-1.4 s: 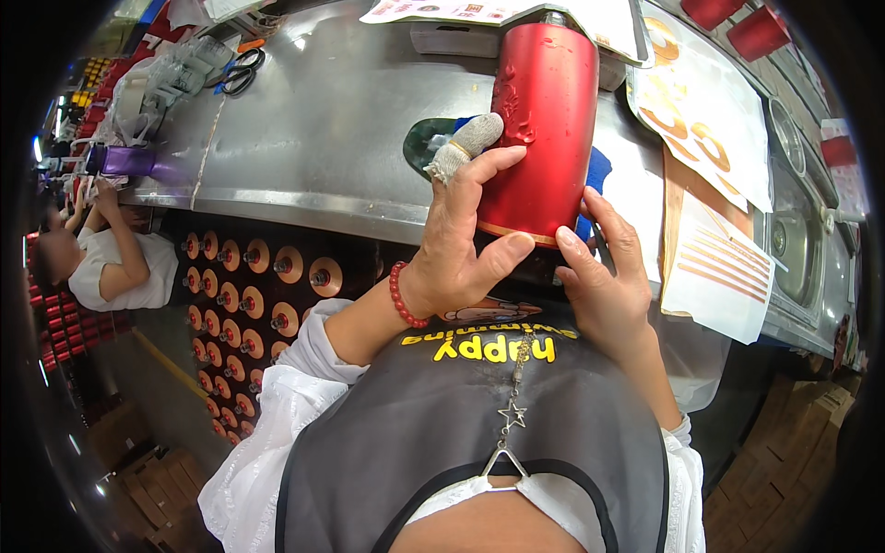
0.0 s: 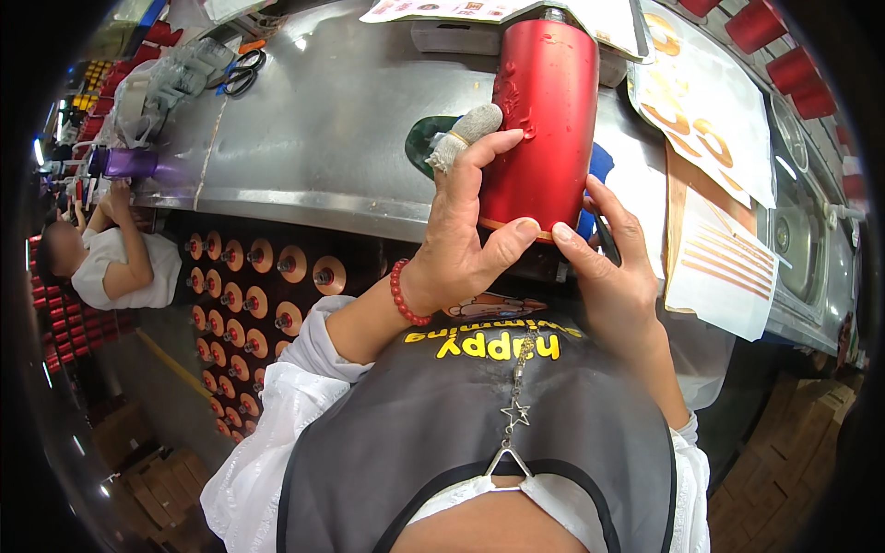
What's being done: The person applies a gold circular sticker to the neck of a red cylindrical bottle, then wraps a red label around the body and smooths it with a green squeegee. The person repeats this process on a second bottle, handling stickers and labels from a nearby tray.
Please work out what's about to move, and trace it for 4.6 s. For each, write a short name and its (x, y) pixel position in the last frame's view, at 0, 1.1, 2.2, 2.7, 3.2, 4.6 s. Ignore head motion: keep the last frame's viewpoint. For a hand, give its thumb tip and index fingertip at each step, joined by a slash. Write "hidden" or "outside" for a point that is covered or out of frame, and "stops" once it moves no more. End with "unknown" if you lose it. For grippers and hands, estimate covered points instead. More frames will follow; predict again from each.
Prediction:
green squeegee: (606, 241) (604, 242) (610, 263) (603, 254) (554, 220) (581, 245)
left hand: (527, 225)/(504, 136) (539, 225)/(511, 119) (528, 227)/(516, 142) (521, 229)/(512, 132) (515, 218)/(493, 144) (542, 233)/(534, 149)
right hand: (578, 256)/(551, 225) (576, 253)/(551, 227) (619, 245)/(625, 217) (602, 230)/(609, 200) (558, 204)/(574, 180) (584, 224)/(594, 202)

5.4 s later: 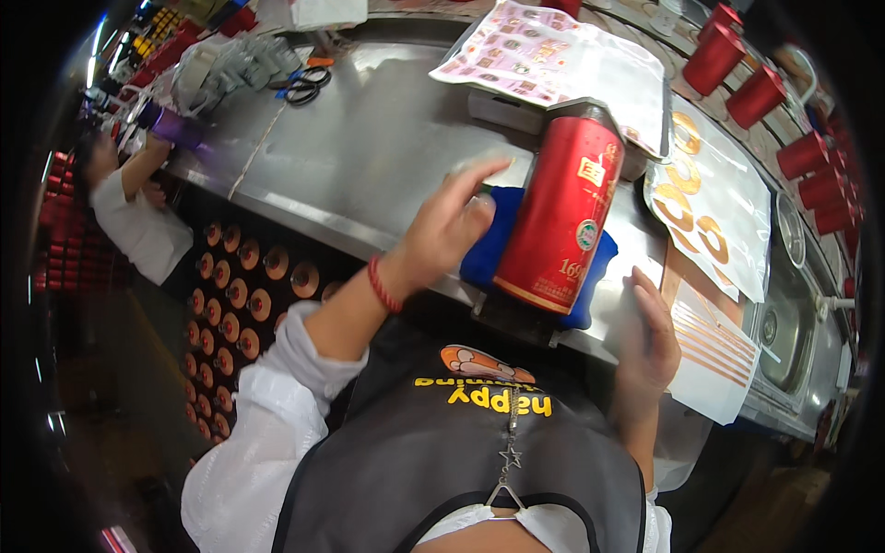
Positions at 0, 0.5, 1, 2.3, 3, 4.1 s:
red cylindrical bottle: (560, 210) (558, 225) (262, 406) (226, 482) (205, 469) (205, 469)
left hand: (502, 197)/(513, 157) (590, 110)/(590, 127) (125, 429)/(132, 412) (216, 483)/(221, 491) (237, 477)/(236, 483) (467, 245)/(474, 196)
right hand: (623, 317)/(627, 289) (559, 308)/(606, 248) (504, 309)/(499, 256) (446, 200)/(420, 164) (407, 243)/(383, 217) outside

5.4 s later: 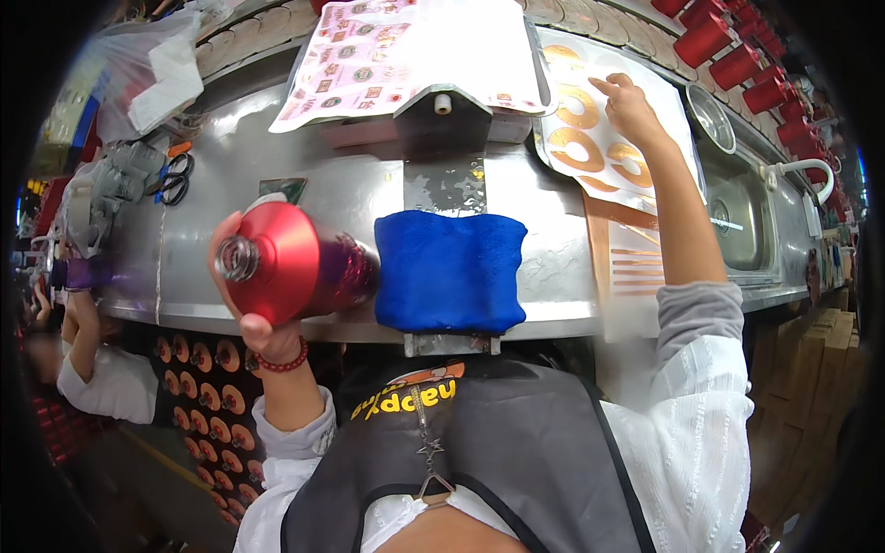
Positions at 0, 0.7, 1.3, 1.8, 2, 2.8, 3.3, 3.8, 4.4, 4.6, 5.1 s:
green squeegee: hidden hidden hidden (476, 157) (419, 178) hidden hidden hidden hidden hidden (350, 172)
red cylindrical bottle: (293, 265) (296, 269) (294, 270) (282, 258) (288, 257) (248, 258) (257, 257) (272, 243) (275, 237) (276, 232) (283, 222)
gold ring sticker: hidden (674, 150) (671, 122) (402, 120) (350, 127) (275, 233) (276, 235) (283, 223) (290, 216) (293, 211) (296, 204)
left hand: (243, 320)/(228, 213) (234, 333)/(218, 216) (256, 308)/(288, 185) (310, 306)/(249, 205) (352, 280)/(237, 242) (231, 297)/(237, 241) (249, 259)/(232, 248) (257, 262)/(242, 200) (260, 254)/(243, 187) (257, 246)/(247, 182) (266, 234)/(255, 174)
right hand: (610, 97)/(586, 77) (692, 156)/(700, 159) (681, 110)/(679, 115) (413, 82)/(405, 80) (345, 92)/(344, 88) (294, 203)/(306, 213) (301, 197)/(317, 218) (305, 190)/(308, 171) (311, 214)/(315, 166) (312, 208)/(321, 159) (313, 193)/(320, 154)

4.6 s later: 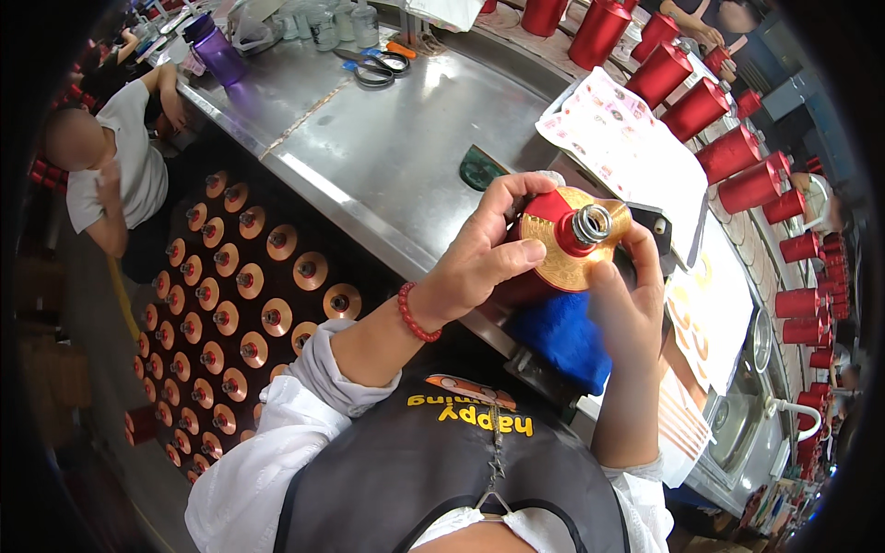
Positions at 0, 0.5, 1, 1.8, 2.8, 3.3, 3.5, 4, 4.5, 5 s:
green squeegee: hidden (627, 263) (626, 260) (627, 262) (618, 270) (610, 270) (612, 257) (616, 244) (616, 252) (621, 242)
red cylindrical bottle: (556, 252) (563, 248) (564, 244) (569, 247) (562, 239) (566, 227) stops
gold ring sticker: (573, 246) (575, 243) (576, 240) (577, 242) (572, 231) (575, 218) (574, 212) stops
left hand: (542, 250)/(551, 182) (556, 248)/(556, 181) (552, 236)/(558, 179) (577, 305)/(584, 251) (546, 288)/(566, 287) (559, 269)/(574, 261) (561, 282)/(574, 270) (565, 291)/(553, 251) (566, 269)/(554, 221) (566, 277)/(582, 276)
right hand: (592, 262)/(602, 225) (601, 253)/(605, 221) (597, 254)/(607, 224) (600, 257)/(610, 225) (599, 242)/(594, 215) (597, 236)/(602, 212) (596, 228)/(604, 210) (609, 209)/(608, 197) (597, 220)/(602, 204) (601, 216)/(604, 205)

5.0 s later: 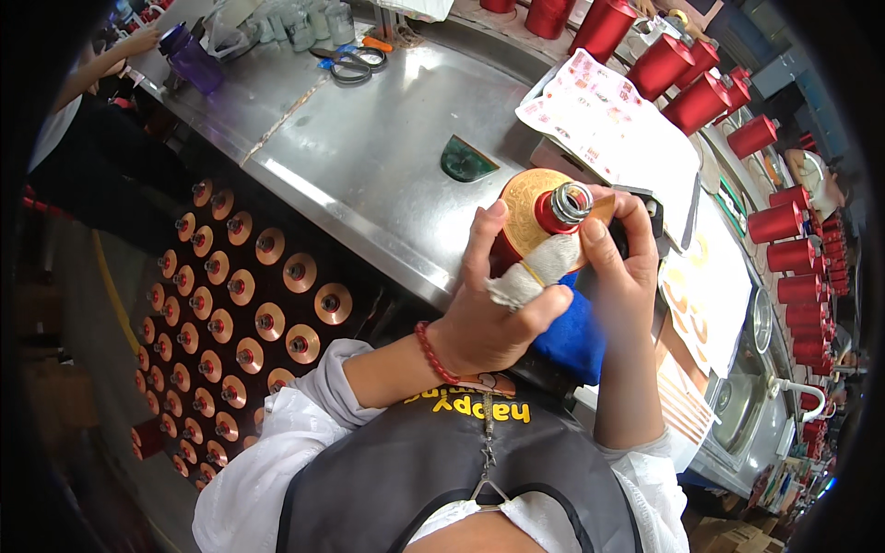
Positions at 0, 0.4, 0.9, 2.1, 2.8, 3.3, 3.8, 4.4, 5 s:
green squeegee: (608, 252) (616, 245) (593, 289) (587, 280) (594, 301) (629, 281) (602, 259) (600, 263) (597, 277)
red cylindrical bottle: (539, 232) (539, 239) (525, 244) (524, 243) (530, 239) (529, 239) (531, 237) (530, 246) (528, 248)
gold ring sticker: (550, 218) (548, 229) (541, 222) (536, 229) (544, 222) (545, 221) (541, 222) (543, 231) (540, 236)
left hand: (547, 289)/(562, 293) (544, 298)/(544, 297) (474, 230)/(486, 165) (527, 260)/(520, 180) (526, 249)/(521, 174) (521, 231)/(524, 168) (519, 233)/(523, 172) (514, 226)/(527, 174) (519, 254)/(523, 179)
right hand: (585, 223)/(589, 209) (592, 222)/(597, 220) (601, 248)/(584, 220) (563, 248)/(575, 184) (588, 278)/(605, 265) (625, 248)/(622, 233) (596, 265)/(597, 210) (570, 240)/(582, 196) (544, 266)/(590, 195)

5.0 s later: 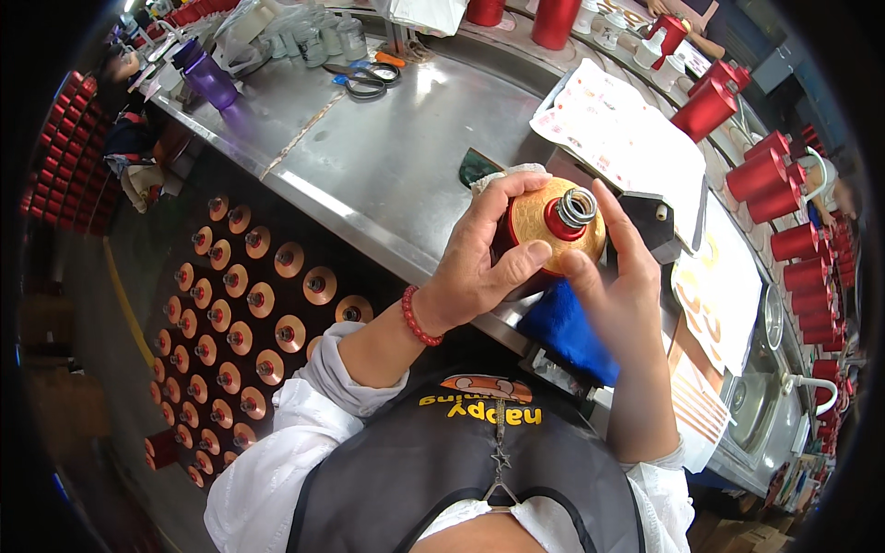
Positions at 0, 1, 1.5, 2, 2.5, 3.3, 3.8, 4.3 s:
green squeegee: (608, 260) (623, 263) (630, 265) (557, 291) (622, 234) (633, 212) (630, 210) (626, 206)
red cylindrical bottle: (546, 238) (542, 257) (538, 246) (540, 243) (542, 252) (545, 256) stops
gold ring sticker: (556, 227) (549, 249) (544, 237) (548, 233) (553, 245) (579, 239) (576, 240) (574, 248)
left hand: (539, 242)/(538, 177) (522, 298)/(540, 278) (531, 318)/(550, 318) (552, 299)/(512, 179) (549, 312)/(529, 179) (589, 289)/(564, 184) (579, 300)/(565, 173) (576, 297)/(565, 190)
right hand: (561, 252)/(597, 189) (597, 249)/(583, 205) (618, 265)/(623, 229) (575, 322)/(568, 300) (630, 221)/(636, 211) (643, 181)/(638, 170) (630, 189)/(626, 170) (624, 176)/(623, 166)

